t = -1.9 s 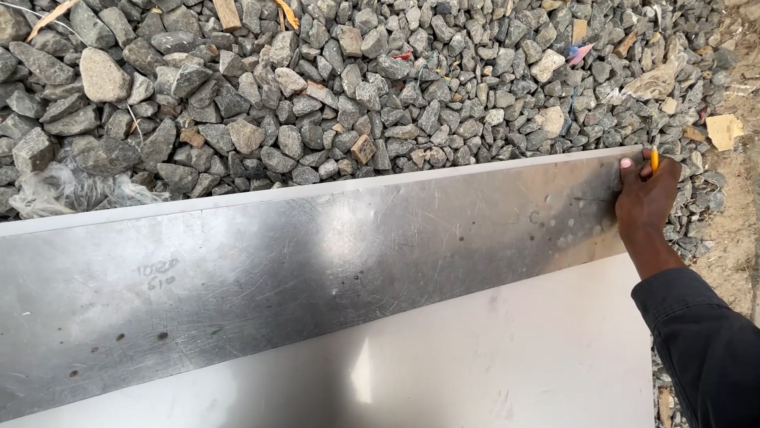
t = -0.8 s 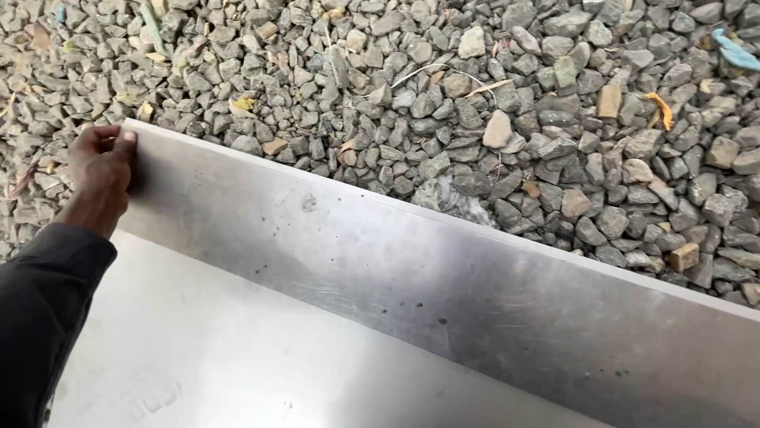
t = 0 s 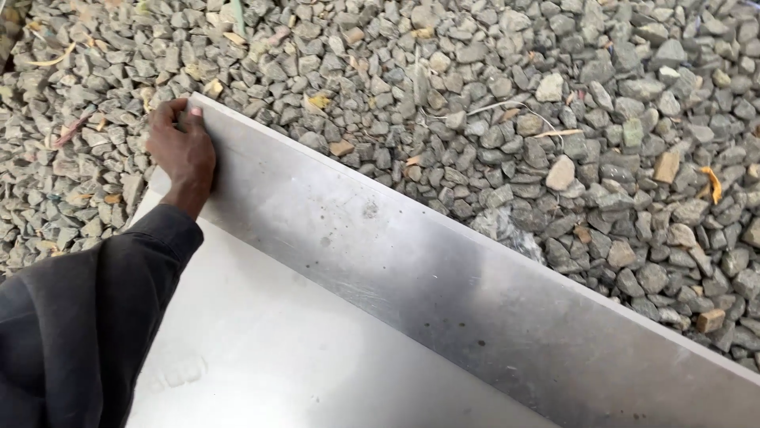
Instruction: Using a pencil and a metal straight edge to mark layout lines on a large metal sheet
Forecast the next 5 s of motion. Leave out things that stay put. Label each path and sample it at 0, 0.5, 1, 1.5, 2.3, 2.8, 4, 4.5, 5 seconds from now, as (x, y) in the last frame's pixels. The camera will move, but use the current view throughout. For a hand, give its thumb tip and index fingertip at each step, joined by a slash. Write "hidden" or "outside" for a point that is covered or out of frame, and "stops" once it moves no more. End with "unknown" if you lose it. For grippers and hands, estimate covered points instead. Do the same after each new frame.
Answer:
long metal straight edge: (475, 303) (449, 295) (484, 305) (549, 340) stops
short yellow pencil: hidden (222, 115) (205, 105) (190, 96) (182, 92) hidden hidden hidden hidden
left hand: (193, 107)/(185, 105) (195, 116)/(182, 110) (181, 109)/(176, 106) (175, 108)/(171, 102) (177, 108)/(171, 103) (173, 107)/(176, 103) (197, 125)/(165, 105) (464, 287)/(404, 249) (498, 326)/(414, 251)

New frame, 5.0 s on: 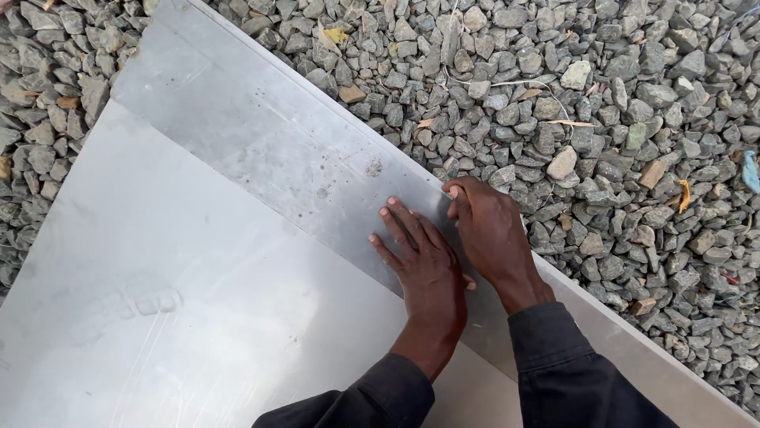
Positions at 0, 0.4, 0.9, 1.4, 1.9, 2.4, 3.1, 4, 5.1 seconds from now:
left hand: (477, 293)/(415, 216) (466, 294)/(417, 213) (467, 287)/(410, 214) (472, 285)/(413, 214) (440, 266)/(400, 213) (481, 289)/(422, 223) outside/(659, 395) outside/(645, 390) outside/(651, 393)
right hand: (460, 186)/(447, 183) (399, 154)/(395, 158) (506, 240)/(500, 240) (551, 272)/(539, 270) (477, 214)/(465, 214) (675, 361)/(660, 347) outside/(688, 411) (703, 379)/(687, 375) outside

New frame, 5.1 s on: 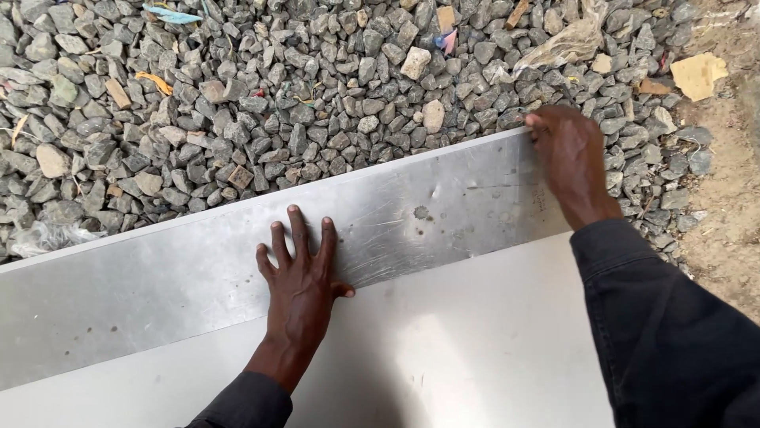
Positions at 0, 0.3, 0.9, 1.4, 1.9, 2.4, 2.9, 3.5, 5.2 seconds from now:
long metal straight edge: (137, 297) (137, 297) (137, 297) (137, 297) (137, 297) (137, 297) (139, 309) (137, 314) (145, 309)
short yellow pencil: hidden hidden hidden (544, 125) (560, 138) (575, 153) (592, 168) (481, 190) outside
left hand: (350, 289)/(328, 221) (345, 289)/(328, 224) (345, 289)/(328, 224) (343, 290)/(328, 224) (350, 291)/(327, 221) (348, 291)/(327, 221) (349, 320)/(331, 260) (311, 331)/(308, 296) outside
right hand: (522, 120)/(522, 132) (546, 113)/(540, 127) (568, 95)/(566, 121) (546, 109)/(548, 129) (508, 121)/(506, 130) (453, 167)/(441, 153) (543, 196)/(574, 168) (463, 226)/(470, 192) outside

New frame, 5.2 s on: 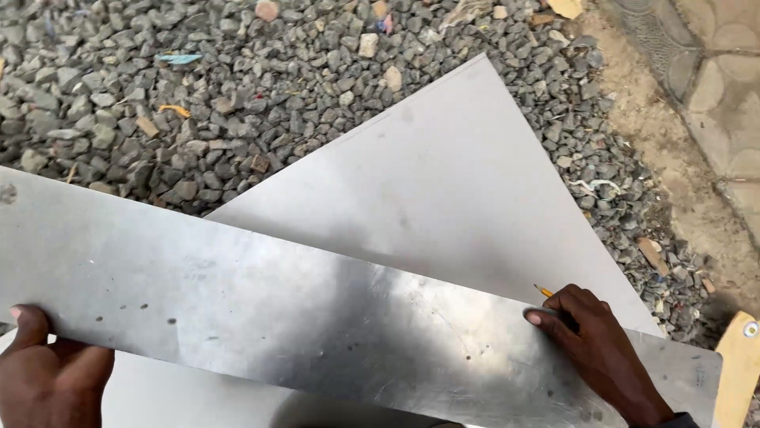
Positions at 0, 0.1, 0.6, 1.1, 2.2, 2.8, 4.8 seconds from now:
long metal straight edge: (208, 297) (256, 261) (376, 238) (383, 252) (420, 251) (422, 260) (412, 231)
short yellow pencil: (545, 291) (573, 303) (621, 380) (575, 349) (531, 312) (559, 331) (596, 393)
left hand: (54, 291)/(65, 277) (92, 251)/(103, 244) (303, 180)/(311, 169) (331, 203)/(332, 208) (376, 194)/(347, 211) (407, 190)/(399, 155) (407, 189)/(404, 159)
right hand: (534, 309)/(549, 323) (556, 323)/(569, 341) (600, 387)/(603, 396) (562, 368)/(560, 367) (514, 320)/(511, 317) (534, 332)/(552, 320) (564, 376)/(595, 381)

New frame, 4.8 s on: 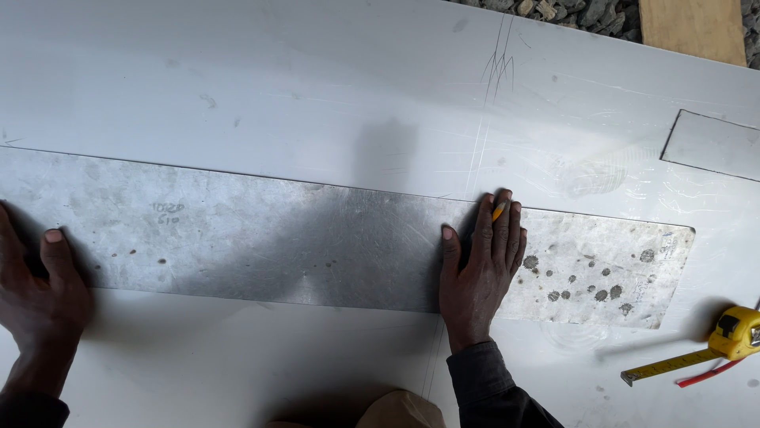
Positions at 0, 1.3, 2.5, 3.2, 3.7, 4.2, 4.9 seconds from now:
left hand: (50, 231)/outside (48, 240)/outside (58, 261)/(49, 242) (58, 237)/(59, 290) (53, 235)/(30, 236) (47, 231)/(2, 210) (52, 231)/(9, 210)

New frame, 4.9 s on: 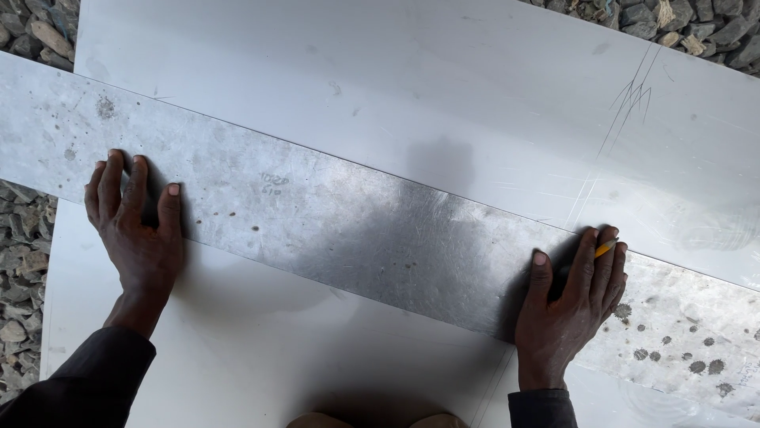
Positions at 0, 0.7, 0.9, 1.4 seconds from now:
short yellow pencil: (603, 250) (597, 243) (582, 231) hidden
right hand: (542, 252)/(593, 229) (607, 250)/(588, 235) (605, 234)/(572, 227) (582, 224)/(556, 220)

